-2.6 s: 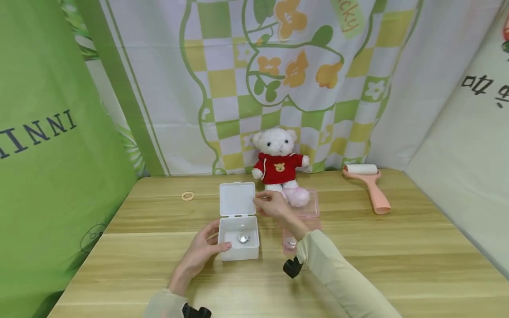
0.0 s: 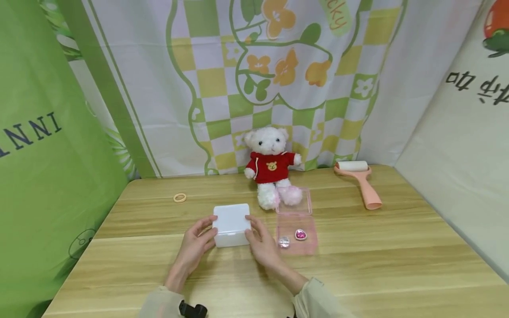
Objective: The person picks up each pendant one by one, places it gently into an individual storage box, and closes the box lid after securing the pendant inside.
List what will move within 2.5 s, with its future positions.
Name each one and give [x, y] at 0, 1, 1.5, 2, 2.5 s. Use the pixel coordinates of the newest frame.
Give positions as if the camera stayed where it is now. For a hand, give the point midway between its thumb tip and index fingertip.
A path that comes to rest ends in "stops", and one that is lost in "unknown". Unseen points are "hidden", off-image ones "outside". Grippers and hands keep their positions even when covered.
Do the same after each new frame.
left hand: [222, 220] [289, 227] [289, 230] [287, 229] [285, 226]
right hand: [250, 221] [319, 205] [313, 200] [311, 197] [315, 203]

